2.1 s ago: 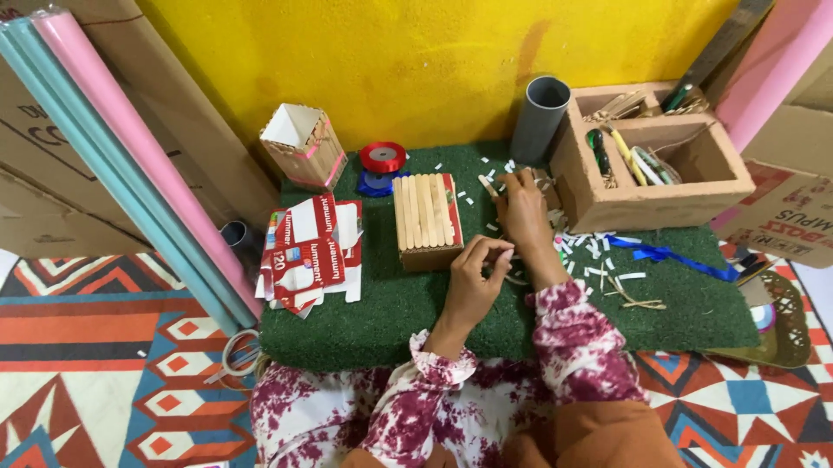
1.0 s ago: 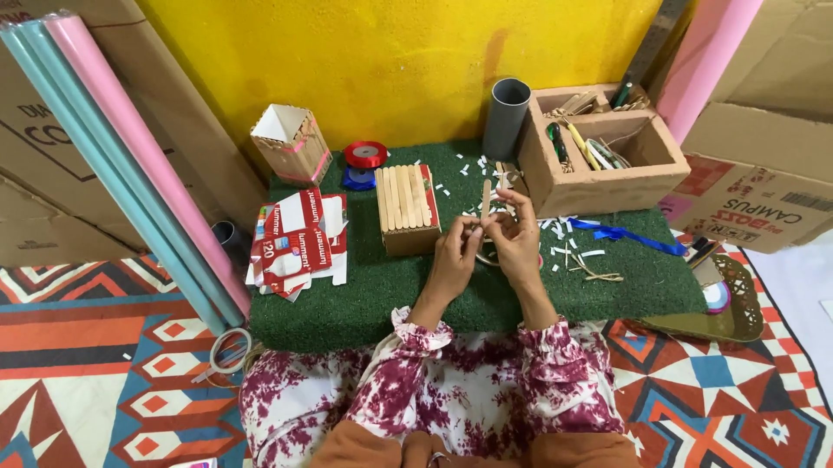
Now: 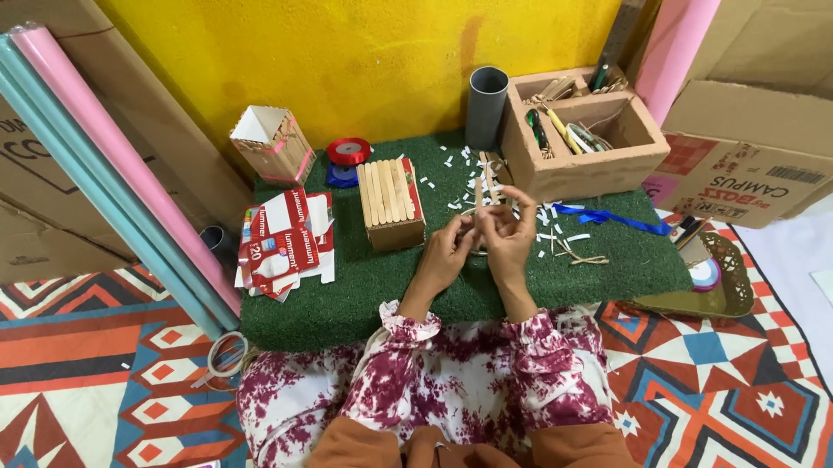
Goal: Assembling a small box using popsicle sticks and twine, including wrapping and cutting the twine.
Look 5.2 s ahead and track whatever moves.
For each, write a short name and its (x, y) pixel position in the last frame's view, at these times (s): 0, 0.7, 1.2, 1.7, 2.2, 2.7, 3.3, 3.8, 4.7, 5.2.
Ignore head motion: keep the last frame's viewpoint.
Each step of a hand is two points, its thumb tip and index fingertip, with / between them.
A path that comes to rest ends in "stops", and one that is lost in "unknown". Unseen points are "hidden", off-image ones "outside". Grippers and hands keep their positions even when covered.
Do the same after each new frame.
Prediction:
wooden popsicle stick: (479, 200) (475, 197) (473, 201) (473, 203) (471, 206) (472, 214) (469, 220) (465, 214) stops
left hand: (476, 234)/(478, 225) (456, 224)/(463, 226) (459, 227)/(462, 229) (458, 227)/(460, 231) (457, 225)/(458, 233) (460, 231)/(461, 234) (460, 235)/(465, 234) (454, 230)/(460, 228) stops
right hand: (479, 212)/(508, 187) (471, 220)/(477, 204) (470, 223)/(478, 208) (472, 221)/(468, 218) (479, 217)/(482, 211) (466, 223)/(486, 195) (463, 225)/(473, 204) (462, 223)/(468, 211) stops

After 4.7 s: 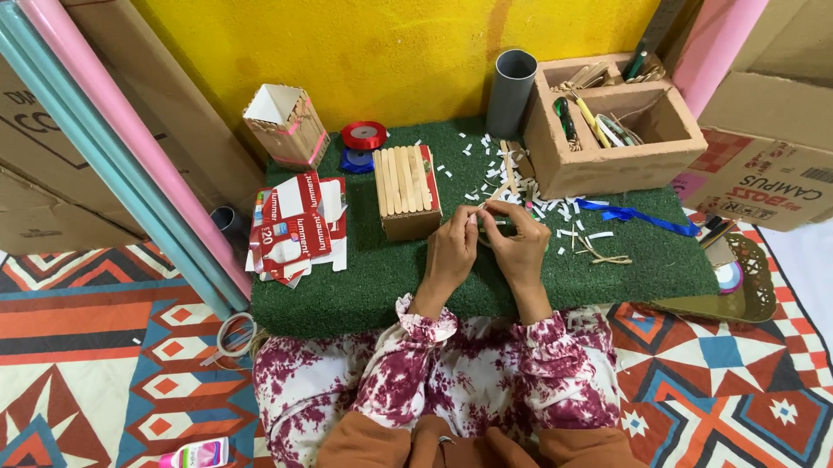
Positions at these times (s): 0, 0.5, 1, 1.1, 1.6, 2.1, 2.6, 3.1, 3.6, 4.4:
popsicle-stick covered box: (406, 191) (406, 191) (406, 191) (406, 191) (406, 191) (406, 191) (406, 191) (406, 191) (404, 201) (407, 211)
wooden popsicle stick: (492, 199) (490, 199) (489, 198) (490, 198) (494, 198) (485, 203) (506, 199) (519, 186) (434, 180) (427, 196)
left hand: (473, 220)/(480, 214) (473, 219)/(480, 214) (474, 217)/(479, 215) (475, 218)/(479, 216) (471, 218)/(478, 217) (470, 217)/(470, 217) (490, 231)/(486, 225) (420, 151)/(425, 136) (418, 171)/(423, 151) (428, 185)/(423, 161)
right hand: (482, 211)/(486, 205) (482, 210)/(488, 201) (481, 212)/(485, 207) (481, 210)/(484, 208) (489, 208)/(492, 212) (516, 207)/(502, 205) (495, 209)/(505, 203) (511, 197)/(521, 190) (435, 195)/(439, 179) (432, 210)/(435, 198)

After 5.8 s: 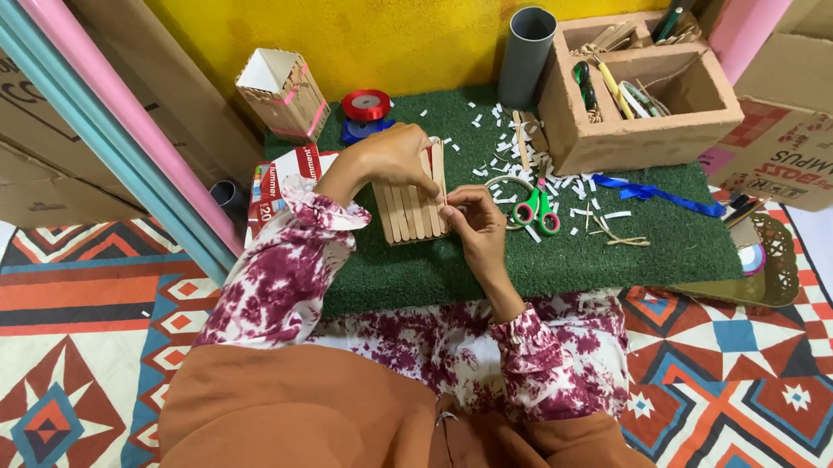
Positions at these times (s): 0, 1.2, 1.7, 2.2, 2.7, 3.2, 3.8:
popsicle-stick covered box: (411, 199) (410, 199) (408, 197) (409, 199) (411, 196) (427, 182) (428, 142)
left hand: (433, 202)/(414, 181) (433, 183)/(415, 180) (443, 152)/(425, 171) (434, 192)/(416, 181) (441, 151)/(423, 162) (419, 96)/(426, 100) (404, 145)/(409, 126)
right hand: (442, 206)/(449, 199) (441, 207)/(444, 181) (440, 206)/(444, 181) (441, 207)/(445, 181) (396, 226)/(450, 166) (403, 204)/(478, 152) (440, 171)/(471, 100)

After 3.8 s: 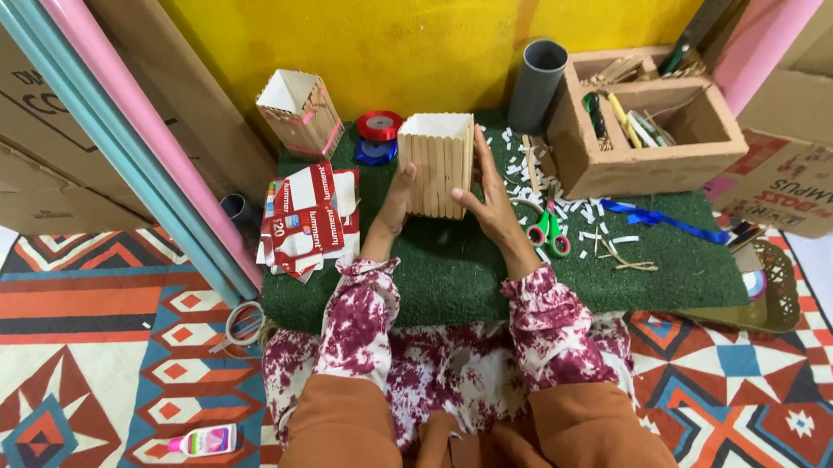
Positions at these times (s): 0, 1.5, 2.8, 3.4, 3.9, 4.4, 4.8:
left hand: (410, 166)/(415, 147) (457, 212)/(419, 144) (417, 173)/(409, 152) (414, 171)/(407, 149) (415, 180)/(413, 160) stops
right hand: (447, 193)/(478, 126) (464, 172)/(474, 138) (477, 161)/(472, 146) (477, 164)/(473, 142) (476, 163)/(471, 141) (477, 166)/(471, 148) (480, 164)/(473, 156)

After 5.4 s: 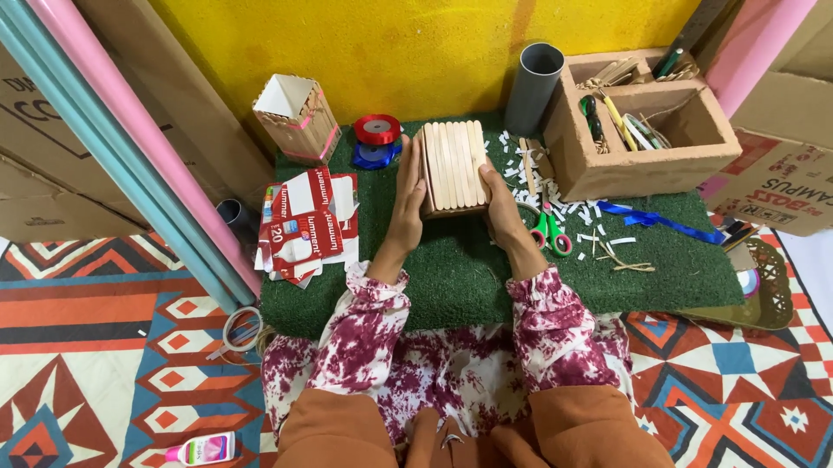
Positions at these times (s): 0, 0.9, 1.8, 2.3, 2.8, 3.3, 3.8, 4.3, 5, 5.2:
popsicle-stick covered box: (453, 168) (435, 179) (441, 185) (440, 187) (438, 192) (439, 191) (459, 180) (453, 193) (453, 203) (454, 192)
left hand: (425, 179)/(418, 137) (432, 181)/(395, 144) (428, 187)/(397, 140) (428, 186)/(400, 142) (411, 177)/(401, 145) (400, 173)/(398, 143) (425, 185)/(412, 149) (423, 179)/(413, 141) (421, 205)/(413, 194) (412, 176)/(402, 139)
right hand: (485, 172)/(480, 150) (475, 161)/(461, 154) (456, 188)/(465, 142) (456, 187)/(465, 142) (469, 178)/(465, 144) (468, 173)/(463, 147) (508, 160)/(482, 151) (500, 163)/(470, 162) (494, 168)/(466, 174) (495, 162)/(468, 165)

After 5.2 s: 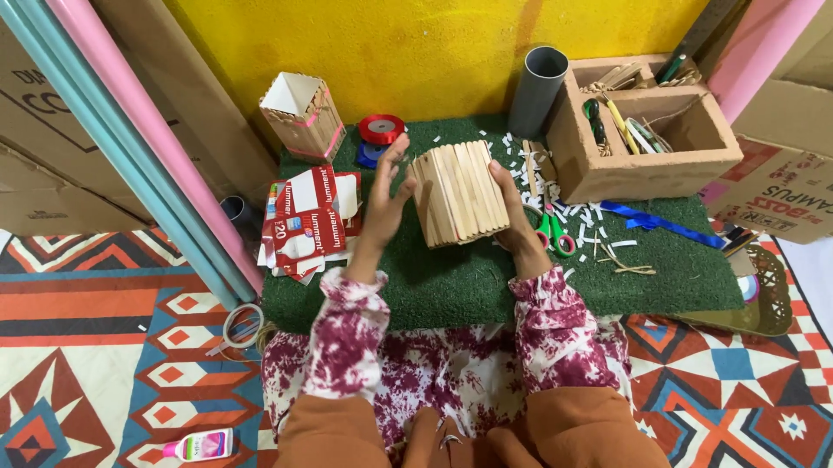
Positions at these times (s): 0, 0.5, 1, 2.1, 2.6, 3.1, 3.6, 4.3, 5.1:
popsicle-stick covered box: (458, 194) (438, 190) stops
coil of jute twine: (656, 140) (656, 140) (656, 140) (647, 131) (673, 127) (724, 104) (765, 53) (711, 66) (703, 56)
left hand: (418, 176)/(409, 140) (401, 169)/(395, 151) (531, 138)/(532, 124) (609, 162)/(608, 147) (607, 162)/(606, 149) (608, 158)/(607, 144) (605, 158)/(607, 143) (599, 120)/(604, 123) (630, 180)/(628, 175)
right hand: (500, 165)/(473, 167) (459, 161)/(457, 176) (576, 160)/(567, 149) (648, 147)/(649, 143) (670, 116)/(675, 108) (745, 60)/(738, 57) (811, 13)/(807, 4) (777, 28)/(768, 13) outside

